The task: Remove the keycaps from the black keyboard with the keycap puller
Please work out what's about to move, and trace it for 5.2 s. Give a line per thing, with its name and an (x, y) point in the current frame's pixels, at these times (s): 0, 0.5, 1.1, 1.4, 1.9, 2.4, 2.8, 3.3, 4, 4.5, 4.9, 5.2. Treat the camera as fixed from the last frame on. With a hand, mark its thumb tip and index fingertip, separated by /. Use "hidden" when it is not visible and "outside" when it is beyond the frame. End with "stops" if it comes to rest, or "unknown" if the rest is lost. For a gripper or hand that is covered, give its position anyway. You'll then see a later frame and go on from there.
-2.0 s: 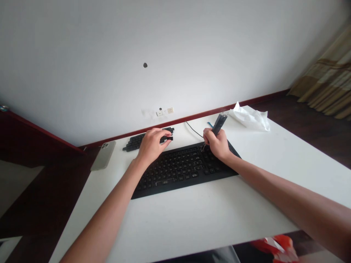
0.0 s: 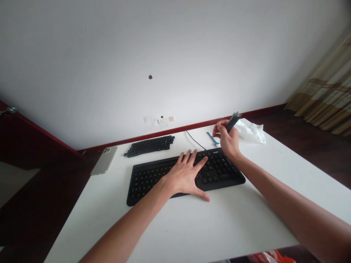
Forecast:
dark keycap puller: (230, 126) (225, 127) (215, 139) (209, 142) (219, 134) (209, 140) (208, 140) (204, 142) (207, 143) (209, 146) (208, 148) (214, 150)
left hand: (211, 203)/(207, 157) (206, 205)/(209, 162) (193, 150)/(192, 151) (195, 156)/(195, 158) (201, 165)/(198, 158) (201, 166)/(198, 154) (201, 166)/(199, 155) (202, 165)/(198, 154) (201, 165)/(198, 155) (199, 164)/(197, 155) (198, 163)/(197, 155) (199, 163)/(203, 154)
right hand: (218, 126)/(218, 128) (214, 127)/(216, 135) (207, 133)/(198, 144) (201, 137)/(196, 151) (208, 132)/(214, 140) (198, 139)/(208, 147) (196, 139)/(207, 147) (192, 144)/(204, 152) (193, 144)/(203, 151) (196, 144)/(204, 151) (200, 142)/(202, 152) (205, 142)/(204, 153)

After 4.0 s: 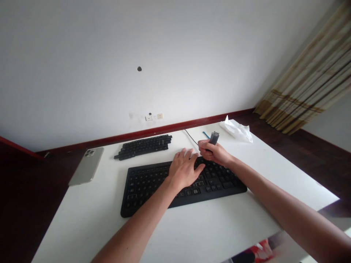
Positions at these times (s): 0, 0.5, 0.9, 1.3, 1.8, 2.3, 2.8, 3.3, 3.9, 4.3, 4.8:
dark keycap puller: (212, 144) (212, 146) (210, 148) (216, 150) (223, 150) (230, 149) (230, 149) (221, 138) (214, 129) (221, 135) (211, 132)
small black keycap: hidden hidden hidden hidden hidden hidden (201, 157) (192, 142) stops
small blue cleaning brush: (207, 136) (207, 136) (207, 136) (207, 136) (207, 136) (207, 136) (207, 136) (207, 136) (207, 136) (225, 146) hidden
left hand: (203, 165)/(199, 155) (201, 164)/(198, 155) (200, 163)/(198, 155) (201, 164)/(203, 154) (208, 163)/(208, 154) (207, 163)/(207, 156) (207, 158)/(207, 156) (194, 142)/(193, 142) (192, 141)/(188, 143) (193, 141)/(191, 142) (194, 141)/(192, 143)
right hand: (198, 145)/(207, 151) (199, 144)/(207, 151) (202, 143)/(205, 152) (207, 142)/(206, 153) unknown

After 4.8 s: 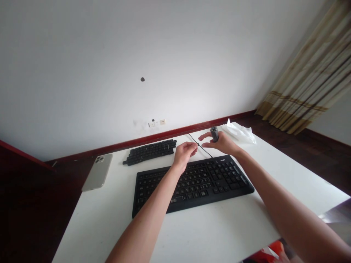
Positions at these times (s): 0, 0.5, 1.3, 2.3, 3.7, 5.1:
dark keycap puller: (214, 135) (208, 138) (206, 130) (228, 133) (216, 142) (216, 142)
small black keycap: (197, 145) (198, 146) (203, 133) stops
left hand: (200, 144)/(197, 146) (198, 142)/(196, 146) (201, 149)/(201, 153) (200, 155)/(204, 153) (197, 154)/(201, 148) (197, 154)/(202, 148)
right hand: (202, 145)/(201, 140) (200, 144)/(199, 144) (205, 134)/(203, 134) (215, 127)/(224, 142) (204, 142)/(214, 150) (203, 141)/(215, 148)

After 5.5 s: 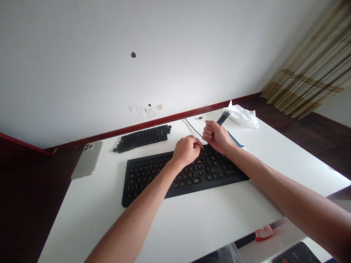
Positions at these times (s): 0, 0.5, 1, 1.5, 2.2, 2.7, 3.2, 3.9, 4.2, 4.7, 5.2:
dark keycap puller: (218, 123) (215, 126) (209, 132) (211, 131) (213, 139) (217, 138) (220, 139) (217, 127) (215, 127) (219, 126) (216, 127)
left hand: (197, 145)/(204, 149) (195, 145)/(203, 150) (192, 144)/(199, 143) (204, 151)/(205, 148) (205, 149)/(208, 151) (205, 149)/(203, 151) (206, 149)/(203, 150) (204, 148)/(201, 150) (203, 149)/(202, 150) stops
right hand: (203, 121)/(215, 130) (199, 124)/(211, 133) (193, 132)/(207, 141) (196, 131)/(209, 141) (197, 135)/(206, 148) (200, 135)/(210, 147) (204, 134)/(212, 148) (202, 126)/(213, 136) (201, 125)/(213, 136) (205, 123)/(216, 132) (201, 125)/(213, 135)

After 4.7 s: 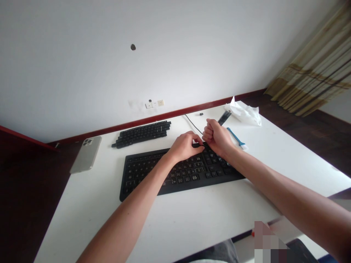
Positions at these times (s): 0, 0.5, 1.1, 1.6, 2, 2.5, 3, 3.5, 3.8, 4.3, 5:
dark keycap puller: (219, 123) (216, 124) (213, 125) (211, 135) (214, 137) (214, 138) (221, 147) (219, 124) (222, 119) (212, 122) (183, 113)
left hand: (203, 148)/(202, 146) (202, 149)/(199, 148) (200, 148)/(197, 149) (200, 148)/(199, 148) (202, 147)/(206, 141) (203, 148)/(209, 144) (205, 147)/(208, 141) (205, 144)/(209, 135) (204, 138)/(206, 129) (205, 134)/(210, 134) (187, 122)/(190, 123)
right hand: (205, 119)/(216, 129) (201, 122)/(213, 132) (196, 127)/(210, 137) (197, 132)/(204, 144) (199, 133)/(205, 145) (198, 133)/(206, 147) (201, 135)/(209, 150) (205, 120)/(217, 131) (206, 117)/(205, 126) (201, 122)/(193, 127) (204, 140)/(204, 140)

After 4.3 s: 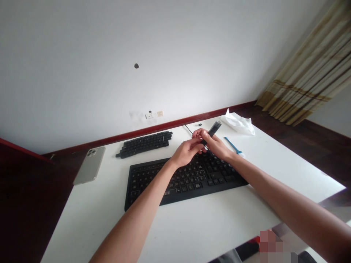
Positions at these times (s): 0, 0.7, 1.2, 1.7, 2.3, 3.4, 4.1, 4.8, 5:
dark keycap puller: (212, 132) (185, 125) (188, 125) (188, 123) (181, 122) (182, 123) (181, 123) (188, 125) (205, 131)
small black keycap: (204, 149) (204, 148) (208, 141) (208, 140) (196, 125) (201, 124) (195, 125) stops
left hand: (206, 144)/(210, 144) (189, 133)/(191, 134) (190, 133)/(193, 134) (191, 134)/(193, 134) (186, 131)/(188, 130) (187, 131)/(189, 131) (187, 131)/(189, 131) (192, 134)/(194, 136) (200, 142)/(203, 146)
right hand: (202, 133)/(194, 137) (205, 149)/(205, 149) (207, 138)/(211, 143) (209, 142)/(208, 142) (196, 125)/(193, 125) (202, 126)/(196, 123) (196, 126)/(190, 125) (196, 127)/(191, 124) (201, 137)/(196, 136)

